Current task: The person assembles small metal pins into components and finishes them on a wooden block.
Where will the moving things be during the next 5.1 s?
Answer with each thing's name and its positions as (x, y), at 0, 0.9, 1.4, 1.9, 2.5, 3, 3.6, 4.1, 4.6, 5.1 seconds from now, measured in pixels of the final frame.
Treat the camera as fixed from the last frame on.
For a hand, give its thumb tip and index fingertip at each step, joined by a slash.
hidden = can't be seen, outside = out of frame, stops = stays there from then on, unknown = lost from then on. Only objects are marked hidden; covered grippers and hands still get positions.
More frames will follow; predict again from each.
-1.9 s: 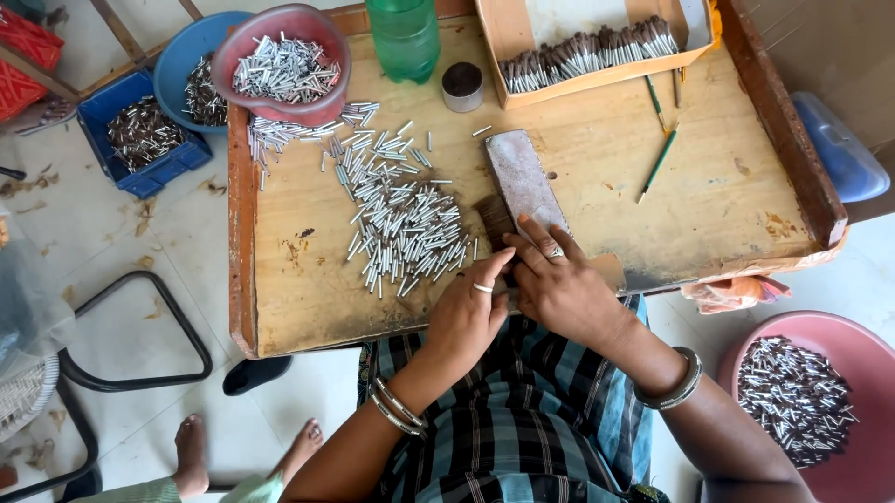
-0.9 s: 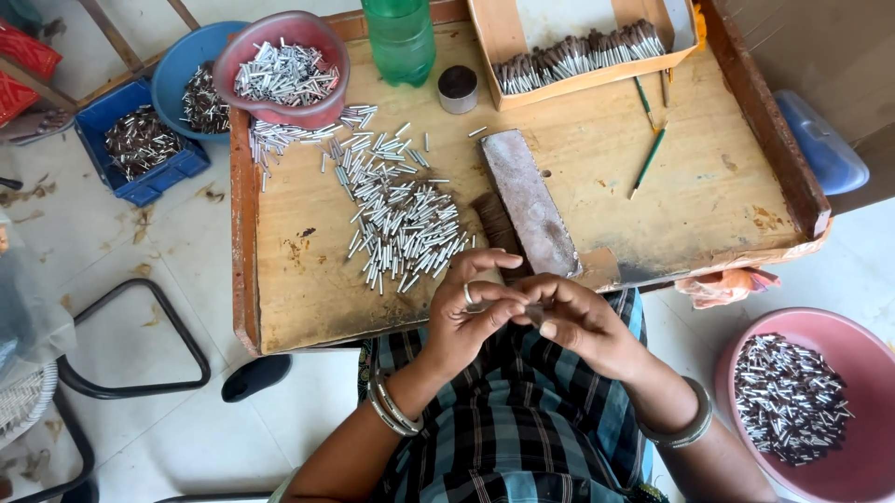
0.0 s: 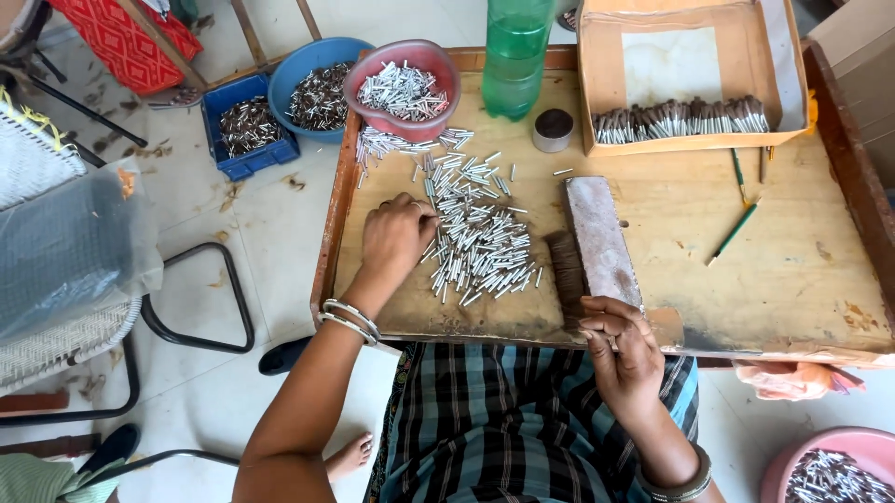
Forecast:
tuft of brown bristles: (585, 333) (600, 349) (599, 356) (607, 364) (613, 366) hidden hidden hidden hidden hidden
silver metal tube: hidden (587, 347) (587, 350) (591, 359) (600, 360) hidden hidden hidden hidden hidden
tuft of brown bristles: hidden hidden hidden hidden hidden hidden hidden (602, 349) (581, 312) (626, 301)
left hand: (436, 221)/(431, 219) (579, 350)/(590, 338) (580, 352)/(586, 336) (588, 366)/(589, 338) (591, 365)/(590, 332) (540, 305)/(544, 272) (566, 318)/(579, 252) (593, 353)/(616, 329) (580, 327)/(586, 333) (478, 155)/(488, 142)
right hand: (584, 328)/(591, 321) (605, 353)/(606, 351) (597, 370)/(602, 351) (603, 379)/(609, 356) (614, 369)/(618, 355) (583, 319)/(586, 307) (579, 314)/(577, 293) (611, 358)/(607, 348) (585, 345)/(596, 324) (619, 291)/(624, 288)

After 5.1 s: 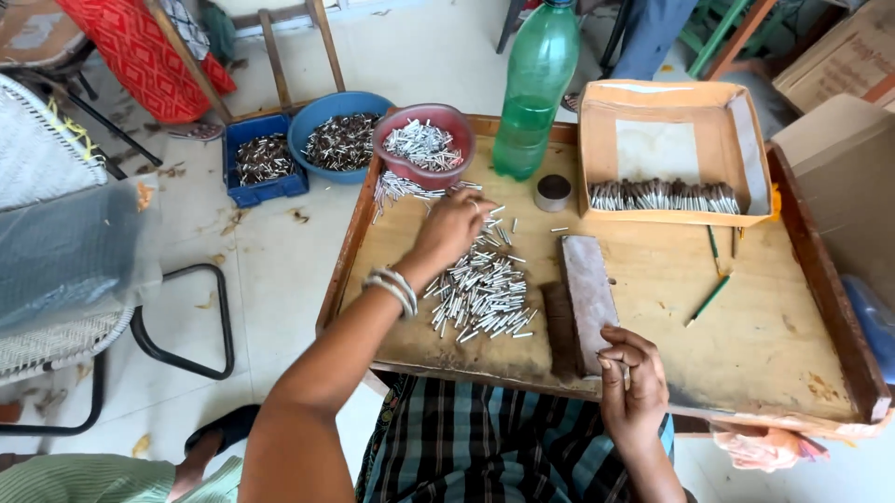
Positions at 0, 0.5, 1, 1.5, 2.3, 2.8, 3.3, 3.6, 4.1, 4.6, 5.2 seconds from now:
small bunch of silver metal tubes: (451, 201) (439, 208) (423, 261) (404, 285) stops
tuft of brown bristles: (610, 363) (621, 382) (590, 393) (587, 404) (574, 412) (568, 417) (582, 426) (584, 428) hidden hidden hidden
silver metal tube: hidden hidden hidden (411, 343) (561, 406) (556, 409) (564, 417) (571, 422) hidden hidden hidden
left hand: (482, 217)/(492, 207) (447, 213)/(447, 207) (426, 264)/(428, 259) (411, 349)/(406, 333) (555, 415)/(563, 400) (554, 415)/(556, 396) (560, 423)/(560, 387) (564, 426)/(561, 388) (538, 363)/(541, 339) (530, 376)/(550, 336) (565, 388)/(578, 327)
right hand: (604, 353)/(608, 351) (616, 374)/(621, 372) (595, 390)/(600, 387) (586, 395)/(591, 393) (579, 415)/(579, 414) (573, 428)/(573, 413) (582, 438)/(587, 417) (584, 438)/(589, 418) (568, 400)/(577, 380) (558, 369)/(561, 348) (589, 397)/(591, 385)

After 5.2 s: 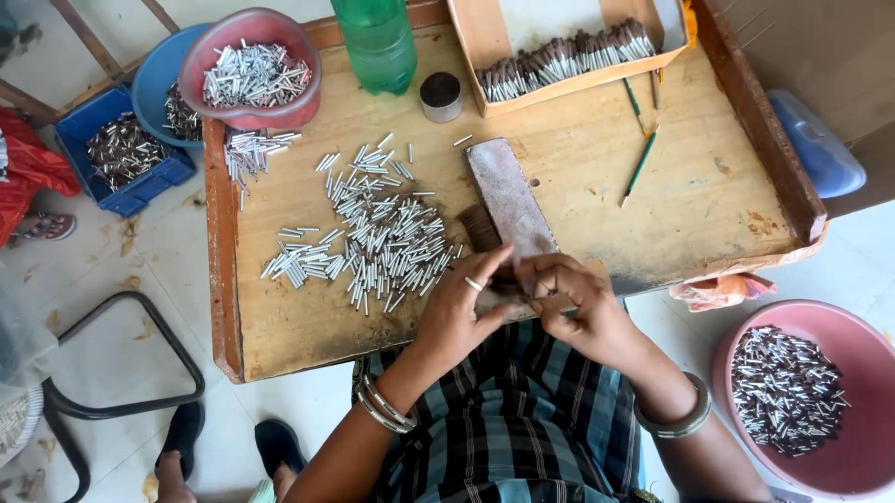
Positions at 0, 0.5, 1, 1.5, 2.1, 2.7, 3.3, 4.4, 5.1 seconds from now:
tuft of brown bristles: (523, 298) (531, 347) (502, 327) (512, 324) (514, 320) (510, 324) (513, 326) hidden hidden
left hand: (518, 308)/(509, 244) (512, 341)/(516, 336) (482, 337)/(482, 317) (336, 283)/(327, 281) (497, 321)/(498, 308) (490, 318)/(490, 307) (493, 328)/(483, 307) (459, 303)/(451, 274) (496, 301)/(488, 236)
right hand: (544, 310)/(542, 296) (527, 384)/(533, 328) (520, 332)/(522, 325) (516, 320)/(515, 314) (522, 318)/(520, 316) (510, 328)/(505, 313) (513, 337)/(512, 317) (514, 300)/(516, 295) (513, 296)/(514, 288)

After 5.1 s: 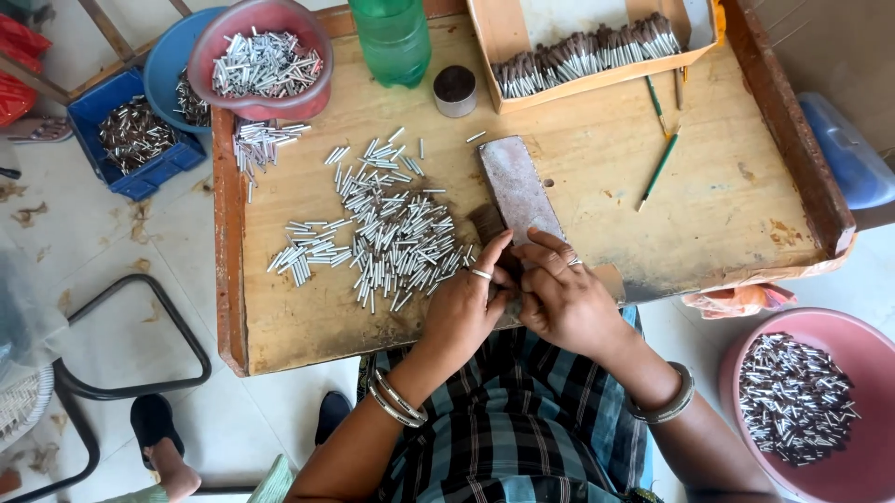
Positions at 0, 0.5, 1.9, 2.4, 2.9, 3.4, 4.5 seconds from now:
tuft of brown bristles: (515, 296) (540, 344) (513, 315) (532, 328) (532, 345) (529, 354) hidden
silver metal tube: hidden hidden hidden (521, 326) (519, 341) (510, 351) hidden
left hand: (508, 297)/(504, 231) (536, 359)/(544, 344) (315, 248)/(301, 252) (514, 337)/(521, 325) (512, 342)/(515, 329) (514, 357)/(507, 339) (485, 291)/(482, 270)
right hand: (526, 292)/(528, 284) (545, 352)/(534, 344) (515, 314)/(515, 306) (536, 328)/(536, 326) (531, 343)/(535, 337) (530, 369)/(528, 349) (523, 327)/(505, 222)

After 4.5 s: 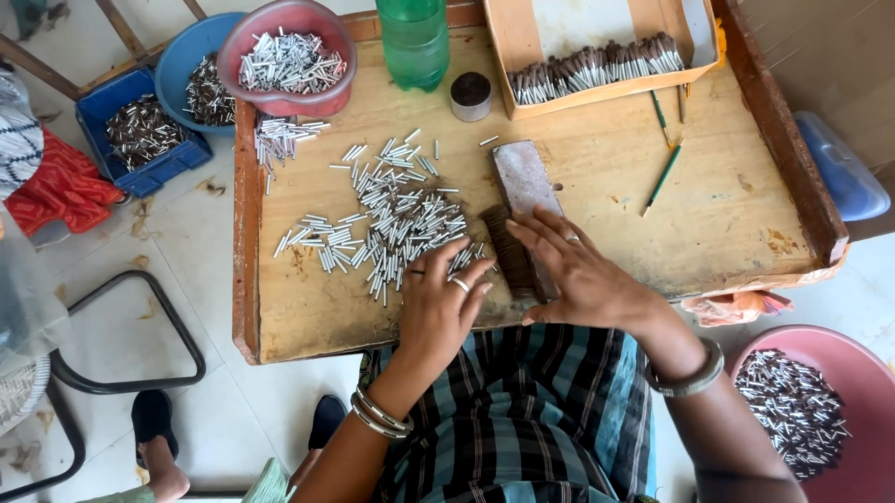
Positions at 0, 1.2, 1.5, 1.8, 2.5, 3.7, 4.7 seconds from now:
tuft of brown bristles: hidden hidden hidden (529, 306) (521, 340) (530, 326) (539, 351)
silver metal tube: hidden hidden hidden hidden hidden (463, 297) (521, 350)
left hand: (489, 288)/(487, 266) (495, 314)/(493, 269) (516, 302)/(513, 237) (521, 302)/(518, 238) (508, 332)/(515, 335) (450, 303)/(454, 297) (514, 353)/(515, 340)
right hand: (527, 323)/(511, 220) (525, 295)/(515, 267) (528, 300)/(512, 272) (548, 297)/(549, 288) (519, 360)/(526, 332) (531, 327)/(532, 323) (534, 373)/(537, 345)

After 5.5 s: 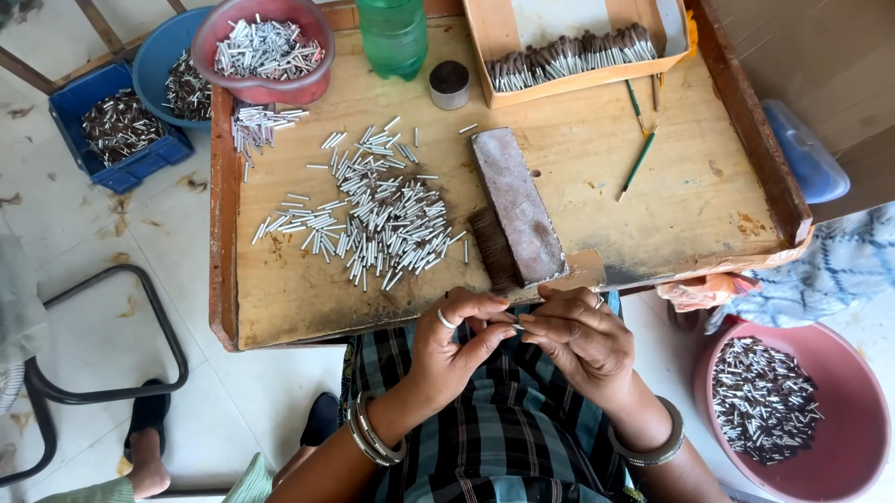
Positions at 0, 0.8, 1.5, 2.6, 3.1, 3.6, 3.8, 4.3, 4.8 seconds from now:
tuft of brown bristles: hidden hidden hidden (502, 305) (513, 301) (509, 306) (529, 315) (524, 327) (523, 332)
silver metal tube: hidden hidden hidden hidden hidden (488, 302) (514, 312) (513, 323) (507, 331)
left hand: (507, 331)/(500, 304) (473, 280)/(471, 251) (498, 290)/(497, 221) (502, 313)/(509, 320) (306, 227)/(302, 225) (474, 304)/(485, 293) (507, 320)/(512, 306) (504, 323)/(506, 307) (508, 336)/(500, 310)
right hand: (524, 339)/(526, 324) (518, 302)/(520, 286) (512, 278)/(503, 259) (511, 319)/(514, 311) (514, 297)/(513, 292) (525, 310)/(525, 306) (534, 318)/(533, 314) (527, 330)/(529, 321) (524, 348)/(523, 330)

